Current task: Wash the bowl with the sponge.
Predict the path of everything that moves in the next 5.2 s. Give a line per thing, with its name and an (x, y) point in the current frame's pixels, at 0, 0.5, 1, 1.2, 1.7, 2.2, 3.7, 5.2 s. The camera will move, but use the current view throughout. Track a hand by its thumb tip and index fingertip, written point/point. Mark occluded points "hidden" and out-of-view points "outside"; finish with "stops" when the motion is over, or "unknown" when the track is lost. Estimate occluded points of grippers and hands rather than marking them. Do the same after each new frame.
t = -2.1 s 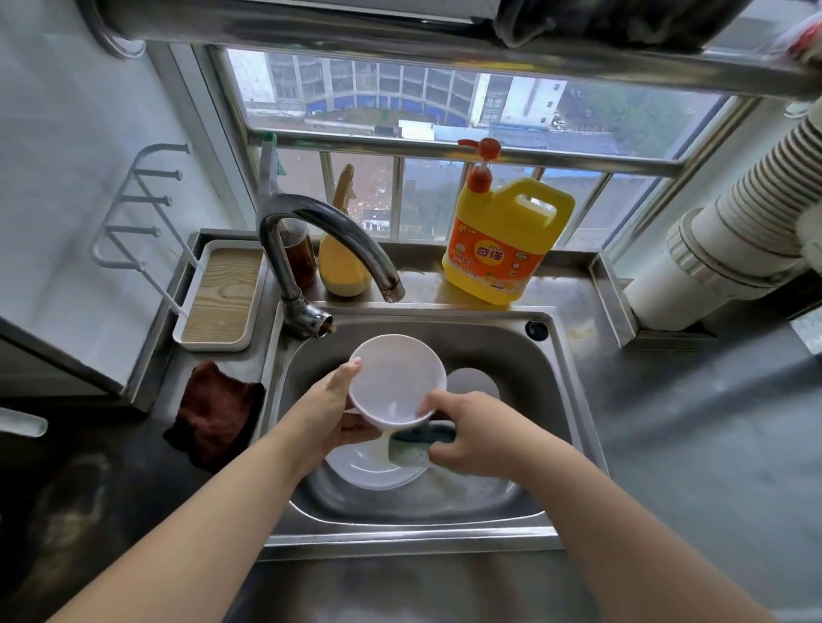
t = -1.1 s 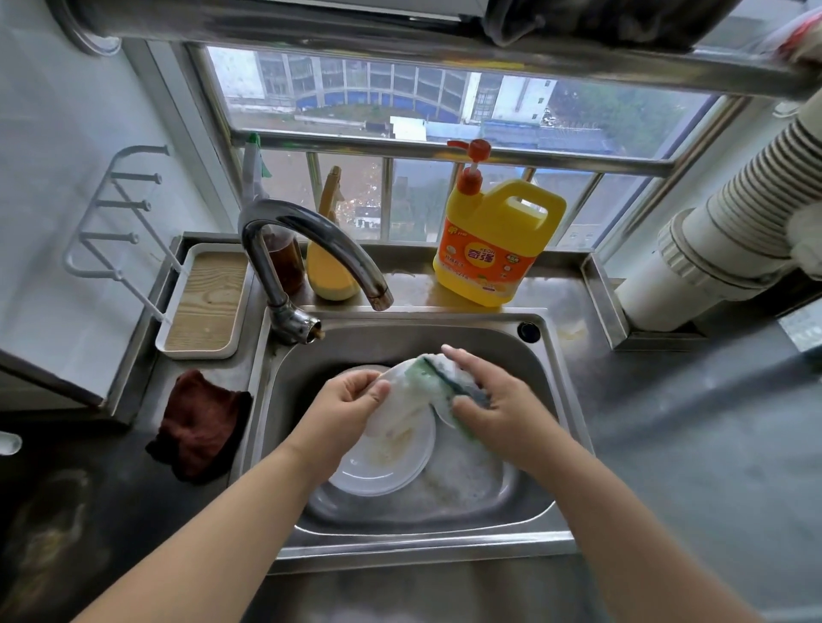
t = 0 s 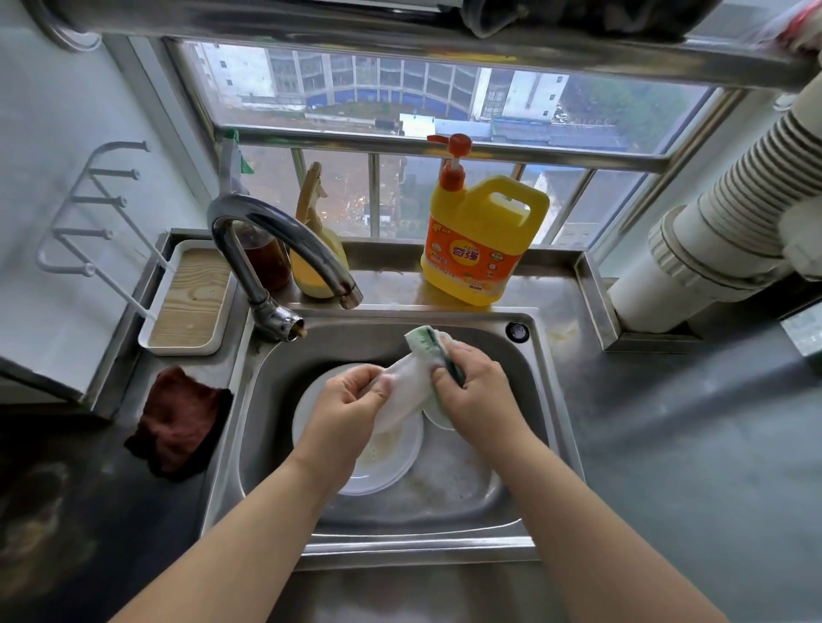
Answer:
small white bowl: (403, 389) (415, 382) (416, 402) (408, 406) (395, 397) (388, 400) (391, 406) (387, 389)
green sponge: (434, 356) (457, 352) (442, 367) (427, 371) (439, 364) (416, 358) (432, 368) (448, 377)
left hand: (389, 376)/(404, 383) (401, 365)/(398, 379) (411, 397)/(416, 386) (405, 376)/(415, 387) (377, 405)/(386, 387) (387, 390)/(396, 391) (383, 404)/(396, 393) (373, 367)/(366, 376)
right hand: (427, 362)/(432, 336) (452, 362)/(450, 335) (436, 377)/(435, 334) (427, 384)/(424, 335) (432, 369)/(434, 335) (410, 370)/(416, 329) (425, 371)/(432, 336) (441, 372)/(440, 351)

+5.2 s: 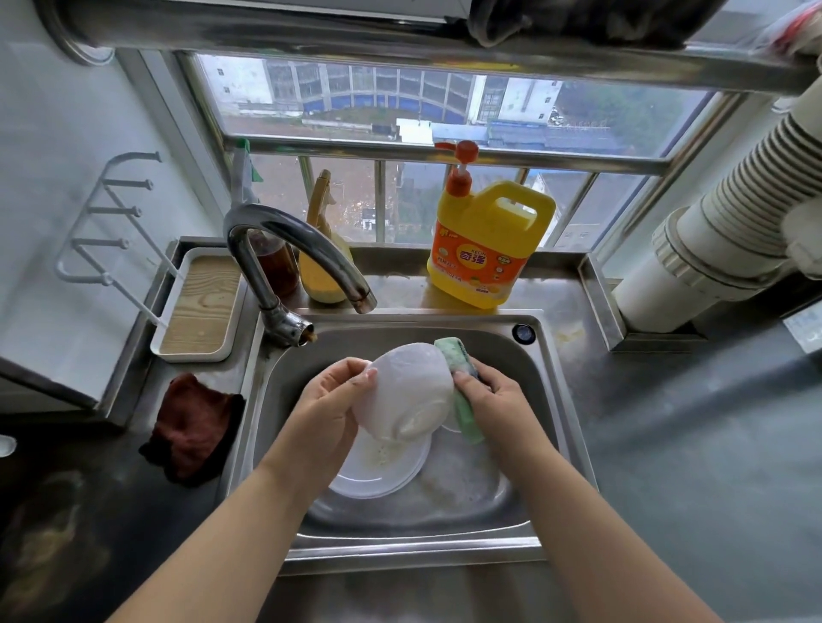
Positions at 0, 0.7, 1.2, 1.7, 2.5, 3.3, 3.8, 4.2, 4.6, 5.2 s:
small white bowl: (403, 392) (408, 413) (419, 401) (415, 409) (412, 422) (423, 407) (429, 384) (425, 402) (432, 386) (415, 410)
green sponge: (460, 379) (427, 370) (464, 367) (449, 366) (429, 375) (459, 369) (478, 375) (457, 370) (474, 372) (425, 373)
left hand: (389, 370)/(382, 379) (407, 386)/(412, 392) (410, 400)/(414, 394) (406, 391)/(403, 397) (411, 395)/(418, 404) (429, 387)/(430, 395) (402, 379)/(416, 368) (411, 421)/(429, 399) (416, 379)/(411, 385) (416, 388)/(427, 390)
right hand: (453, 374)/(451, 354) (420, 384)/(427, 334) (461, 365)/(466, 333) (444, 375)/(448, 339) (424, 390)/(429, 341) (456, 368)/(461, 334) (474, 370)/(468, 351) (450, 371)/(454, 335) (470, 365)/(464, 344) (419, 387)/(424, 339)

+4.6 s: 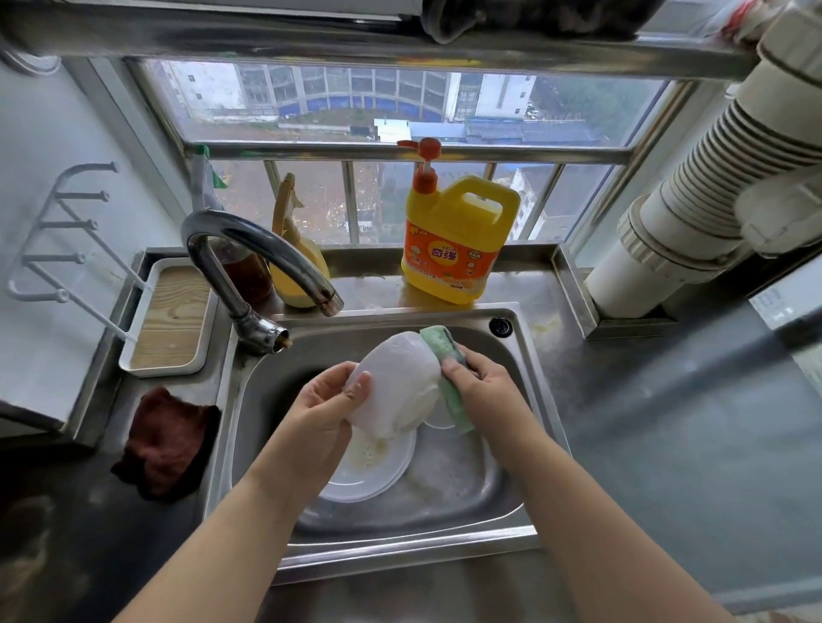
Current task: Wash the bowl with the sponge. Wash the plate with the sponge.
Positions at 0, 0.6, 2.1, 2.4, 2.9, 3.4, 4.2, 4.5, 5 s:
small white bowl: (394, 384) (385, 410) (369, 403) (356, 394) (366, 389) (401, 382) (436, 392) (446, 388) (446, 388)
green sponge: (448, 367) (397, 372) (390, 365) (408, 393) (447, 406) (490, 413) (466, 401) (427, 411) (399, 421)
white plate: (362, 451) (362, 451) (362, 451) (362, 451) (362, 451) (362, 451) (362, 451) (351, 431) (354, 433)
left hand: (383, 379)/(380, 384) (390, 388)/(401, 389) (351, 380)/(374, 375) (331, 376)/(355, 372) (350, 392)/(362, 392) (408, 403)/(404, 408) (433, 408)/(430, 405) (322, 433)/(314, 427) (306, 451)/(290, 453)
right hand: (442, 361)/(437, 341) (391, 386)/(395, 338) (383, 388)/(385, 338) (401, 418)/(402, 366) (443, 409)/(447, 369) (484, 409)/(491, 378) (463, 395)/(471, 375) (422, 407)/(429, 387) (393, 418)/(399, 396)

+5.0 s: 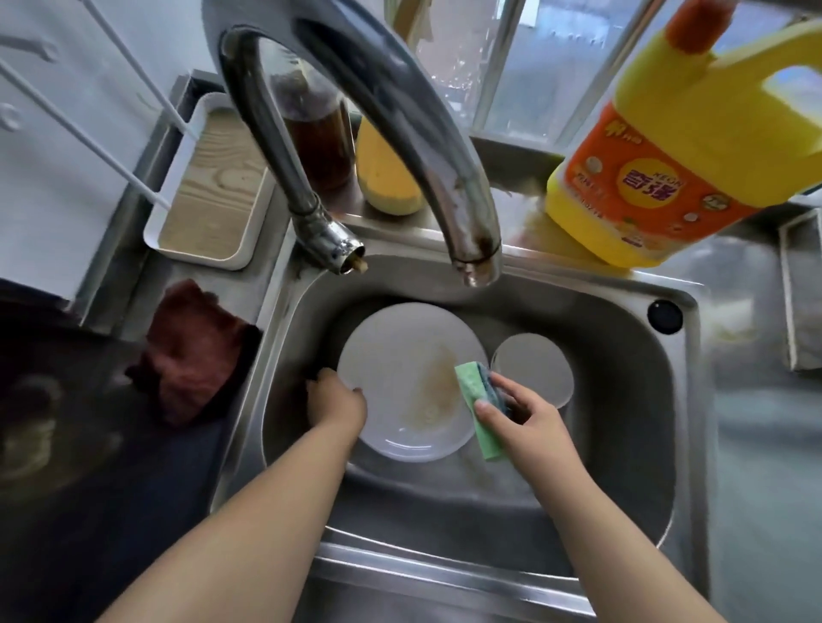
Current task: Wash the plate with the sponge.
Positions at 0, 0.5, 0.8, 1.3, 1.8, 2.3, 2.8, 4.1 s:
green sponge: (482, 405) (513, 411) (563, 435) (619, 480) (537, 469) (499, 425) (487, 452) (568, 314)
white plate: (412, 382) (417, 385) (419, 417) (475, 459) (462, 432) (457, 427) (462, 415) (506, 443)
left hand: (355, 388)/(336, 381) (355, 387)/(361, 371) (352, 396)/(366, 391) (412, 406)/(424, 411) (387, 416)/(393, 389) (366, 429)/(378, 398) (367, 419)/(385, 391) (400, 423)/(417, 393)
right hand: (476, 400)/(488, 369) (510, 407)/(519, 373) (559, 431)/(575, 397) (613, 474)/(630, 430) (528, 470)/(549, 426) (518, 452)/(504, 389) (501, 499)/(478, 434) (563, 344)/(589, 285)

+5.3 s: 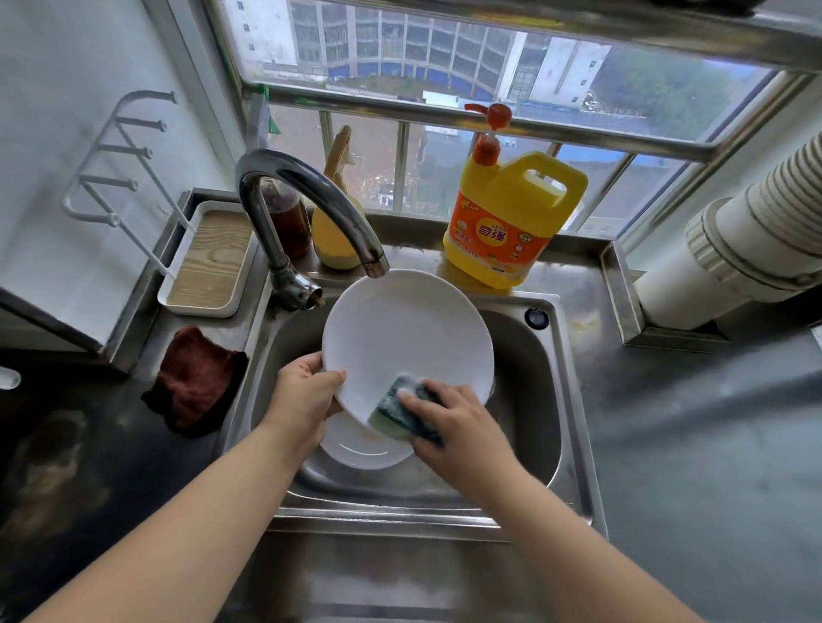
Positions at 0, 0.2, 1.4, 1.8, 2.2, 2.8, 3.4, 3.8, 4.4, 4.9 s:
green sponge: (405, 411) (463, 364) (424, 399) (418, 405) (446, 390) (421, 399) (450, 392) (445, 371) (452, 383) (451, 379)
white plate: (408, 353) (409, 366) (409, 355) (404, 355) (400, 358) (400, 354) (385, 378) (410, 343) (399, 361) (393, 362)
left hand: (345, 374)/(356, 357) (338, 365)/(351, 350) (392, 411)/(397, 381) (371, 402)/(372, 365) (362, 394)/(366, 362) (350, 381)/(365, 350) (322, 356)/(348, 346) (397, 355)/(391, 344) (367, 403)/(379, 365) (351, 392)/(376, 363)
right hand: (414, 445)/(401, 400) (467, 385)/(459, 337) (414, 414)/(425, 366) (420, 426)/(410, 377) (448, 410)/(433, 370) (428, 422)/(411, 378) (439, 457)/(436, 377) (444, 397)/(434, 370) (462, 402)/(444, 357) (453, 396)/(438, 354)

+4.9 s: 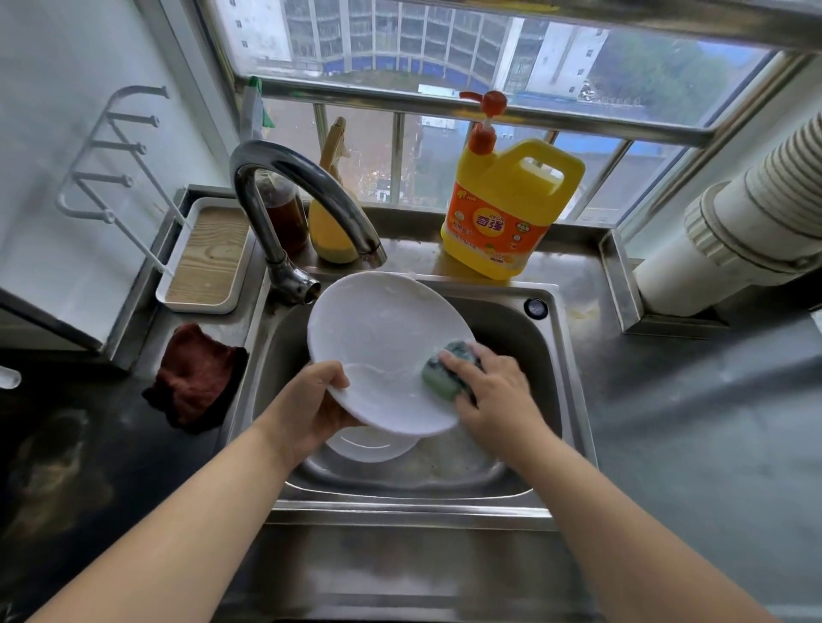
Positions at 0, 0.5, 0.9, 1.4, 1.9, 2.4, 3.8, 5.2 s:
green sponge: (451, 370) (420, 376) (463, 380) (424, 377) (432, 396) (451, 347) (402, 384) (410, 414)
white plate: (393, 353) (411, 363) (391, 366) (412, 361) (408, 365) (418, 378) (426, 379) (402, 367)
left hand: (351, 384)/(376, 355) (367, 395)/(395, 371) (336, 370)/(364, 351) (390, 384)/(381, 345) (354, 393)/(366, 341) (362, 408)/(379, 353) (374, 409)/(393, 356) (326, 341)/(354, 334)
right hand: (454, 386)/(437, 345) (427, 395)/(409, 347) (449, 403)/(444, 354) (421, 426)/(408, 388) (440, 421)/(422, 368) (454, 368)/(444, 322) (405, 408)/(383, 367) (420, 440)/(397, 404)

